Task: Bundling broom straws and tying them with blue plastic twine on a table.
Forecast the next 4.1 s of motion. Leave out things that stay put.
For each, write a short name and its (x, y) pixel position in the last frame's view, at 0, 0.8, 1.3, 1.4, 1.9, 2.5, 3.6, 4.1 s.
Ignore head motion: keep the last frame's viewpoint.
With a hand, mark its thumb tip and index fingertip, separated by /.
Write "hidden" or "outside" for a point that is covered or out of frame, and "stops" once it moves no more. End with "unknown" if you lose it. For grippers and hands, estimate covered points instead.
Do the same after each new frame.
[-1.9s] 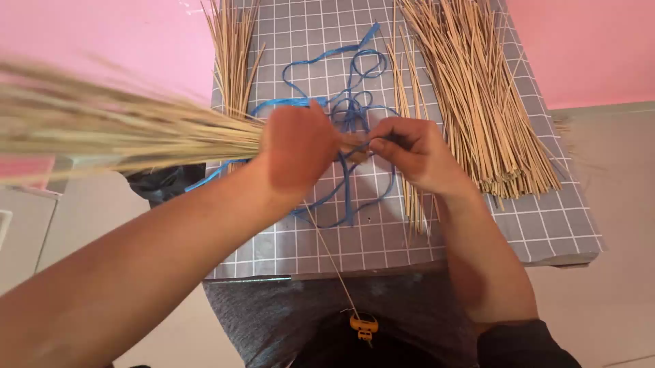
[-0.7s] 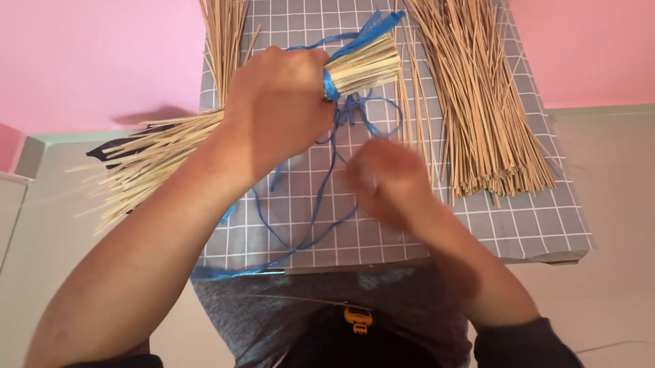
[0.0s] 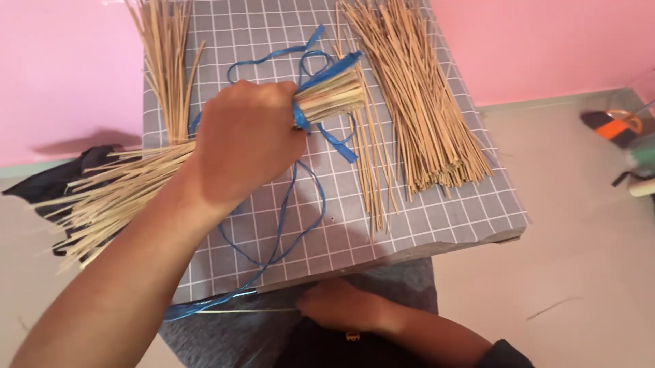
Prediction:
straw bundle: (200, 155) (192, 145) (203, 150) (203, 142) (211, 119) (185, 158) (222, 191) (192, 187)
blue binding twine: (300, 112) (263, 99) (286, 109) (278, 100) (269, 73) (307, 105) (342, 167) (367, 207)
left hand: (283, 129)/(277, 121) (254, 115)/(262, 121) (278, 130)/(283, 132) (284, 120)/(279, 121) (270, 101)/(279, 99) (270, 106)/(272, 104) (306, 160)/(334, 72) (326, 198)/(322, 215)
right hand: (311, 311)/(316, 315) (420, 85)/(432, 66) (292, 145)/(280, 125) (309, 131)/(292, 126) (339, 142)/(339, 125) (334, 148)/(321, 141) (350, 173)/(338, 167) (374, 207)/(377, 197)

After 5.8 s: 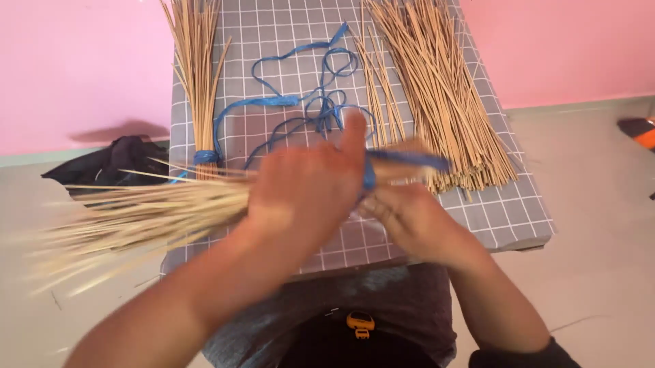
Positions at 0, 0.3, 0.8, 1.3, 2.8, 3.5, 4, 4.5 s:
straw bundle: (235, 202) (207, 195) (205, 192) (215, 232) (315, 164) (328, 185) (329, 191) (331, 197)
blue binding twine: (368, 174) (392, 216) (373, 197) (400, 225) (325, 37) (336, 76) (329, 92) (338, 99)
left hand: (333, 177)/(352, 120) (350, 198)/(344, 210) (338, 176)/(331, 149) (369, 251)/(362, 209) (348, 32)/(327, 67) (356, 75)/(344, 75) (343, 89)/(329, 82) (343, 100)/(325, 78)
right hand: (365, 204)/(357, 208) (413, 199)/(410, 201) (391, 218)/(371, 208) (411, 190)/(407, 195) (334, 92)/(356, 28) (339, 117)/(337, 79) (333, 91)/(335, 81) (343, 91)/(342, 92)

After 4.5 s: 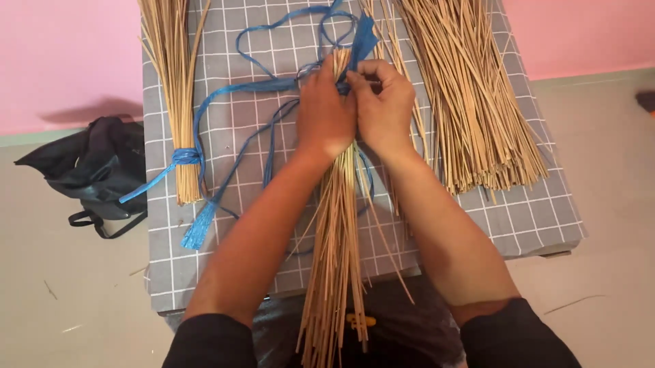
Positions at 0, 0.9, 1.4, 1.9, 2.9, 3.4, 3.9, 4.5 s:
straw bundle: (338, 199) (333, 206) (332, 206) (333, 208) (327, 206) (321, 207) (320, 201) (322, 199)
blue binding twine: (346, 82) (341, 87) (345, 78) (348, 91) (345, 101) (334, 97) (334, 88) (339, 90)
left hand: (352, 84)/(329, 55) (338, 74)/(334, 68) (347, 82)/(334, 67) (349, 82)/(348, 68) (348, 102)/(344, 90) (333, 75)/(339, 81) (328, 72)/(339, 70) (320, 76)/(316, 77)
right hand: (353, 73)/(351, 74) (349, 71)/(351, 65) (348, 79)/(338, 70) (351, 73)/(341, 76) (358, 78)/(358, 43) (351, 86)/(344, 95) (335, 96)/(334, 80) (358, 82)/(351, 73)

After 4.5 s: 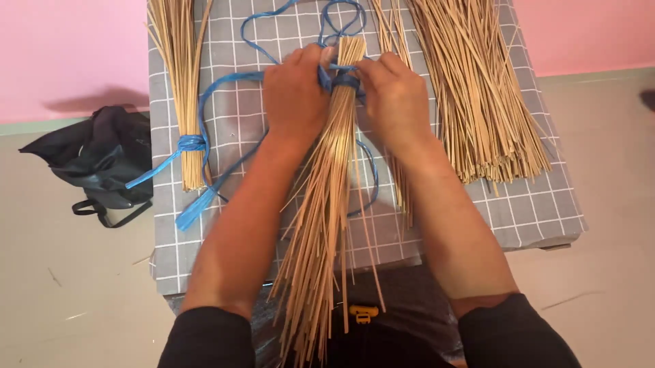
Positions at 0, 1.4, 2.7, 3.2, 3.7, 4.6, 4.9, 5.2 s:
straw bundle: (325, 189) (339, 171) (284, 122) outside (367, 2) (106, 103) (82, 128) (134, 114)
blue binding twine: (344, 80) (369, 55) (432, 24) (430, 59) (349, 82) (152, 175) (140, 203) (182, 203)
long blue twine strand: (372, 201) (372, 201) (372, 201) (372, 201) (372, 201) (281, 279) (297, 312) (395, 274)
left hand: (326, 66)/(321, 66) (363, 82)/(355, 84) (326, 47)/(373, 57) (366, 74)/(359, 45) (382, 91)/(364, 46) (145, 170)/(113, 129) (146, 199)/(105, 164) (191, 203)/(150, 174)
right hand: (363, 72)/(356, 64) (406, 55)/(404, 62) (424, 59)/(425, 14) (410, 43)/(421, 46) (391, 59)/(394, 39) (290, 161)/(291, 156) (299, 157)/(298, 148) (266, 216)/(237, 206)

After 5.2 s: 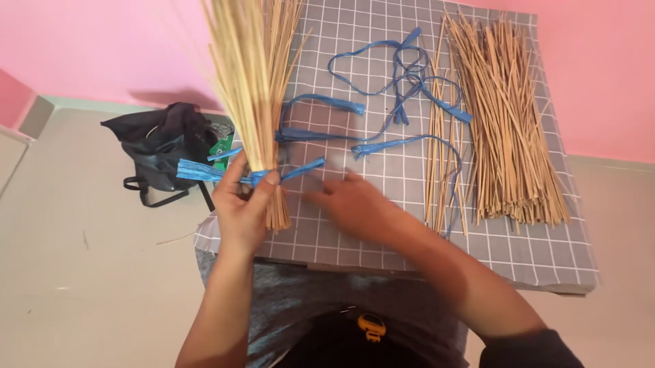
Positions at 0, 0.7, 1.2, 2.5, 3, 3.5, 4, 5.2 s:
straw bundle: (251, 102) (283, 90) (298, 82) (321, 100) stops
blue binding twine: (258, 178) (280, 171) (288, 165) (302, 159) stops
long blue twine strand: (454, 194) (454, 194) (437, 239) (441, 254) (435, 253) (435, 256) stops
blue twine strand: (315, 97) (330, 97) (340, 98) (362, 92) stops
handful of straws: hidden hidden hidden hidden (499, 131) (505, 123) (508, 110) (503, 86)
left hand: (272, 176)/(248, 148) (302, 169)/(267, 131) (306, 167)/(284, 128) (413, 151)/(413, 147) (410, 149)/(412, 145) (411, 148)/(412, 145) (464, 148)/(455, 164) (437, 161)/(445, 156)
right hand: (321, 204)/(300, 190) (343, 157)/(331, 147) (374, 151)/(369, 130) (512, 128)/(541, 111) (490, 140)/(514, 125) (492, 128)/(515, 107) (495, 120)/(490, 96) (425, 128)/(469, 81)

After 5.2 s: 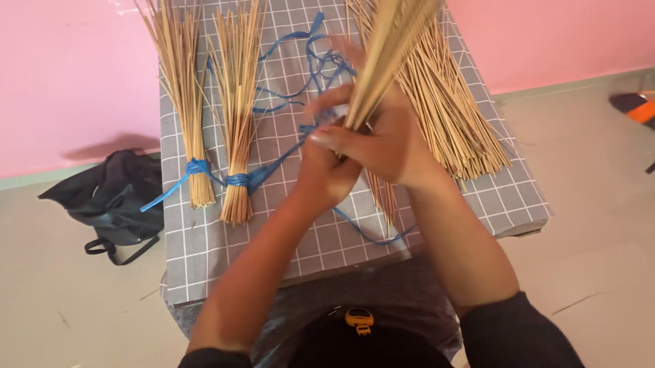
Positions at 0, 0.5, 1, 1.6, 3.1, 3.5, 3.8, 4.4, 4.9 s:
long blue twine strand: (381, 241) (378, 250) (361, 284) (353, 285) stops
handful of straws: (381, 61) (370, 71) (355, 77) (324, 78) (318, 74) (329, 75) (340, 78) (307, 93) (315, 102)
small handful of straws: hidden hidden hidden hidden (451, 88) (432, 75) (413, 77) (341, 84) (336, 91)
left hand: (354, 149)/(360, 141) (363, 144)/(340, 119) (339, 152)/(343, 154) (348, 146)/(349, 163) (349, 139)/(349, 149) (349, 141)/(357, 148) (352, 143)/(365, 149) (338, 132)/(347, 137) (344, 143)/(349, 150)
right hand: (316, 125)/(339, 68) (317, 117)/(316, 116) (300, 122)/(296, 101) (374, 99)/(376, 75) (441, 93)/(448, 87) (429, 80)/(432, 87) (411, 84)/(414, 90) (338, 94)/(339, 89) (337, 98)/(332, 107)

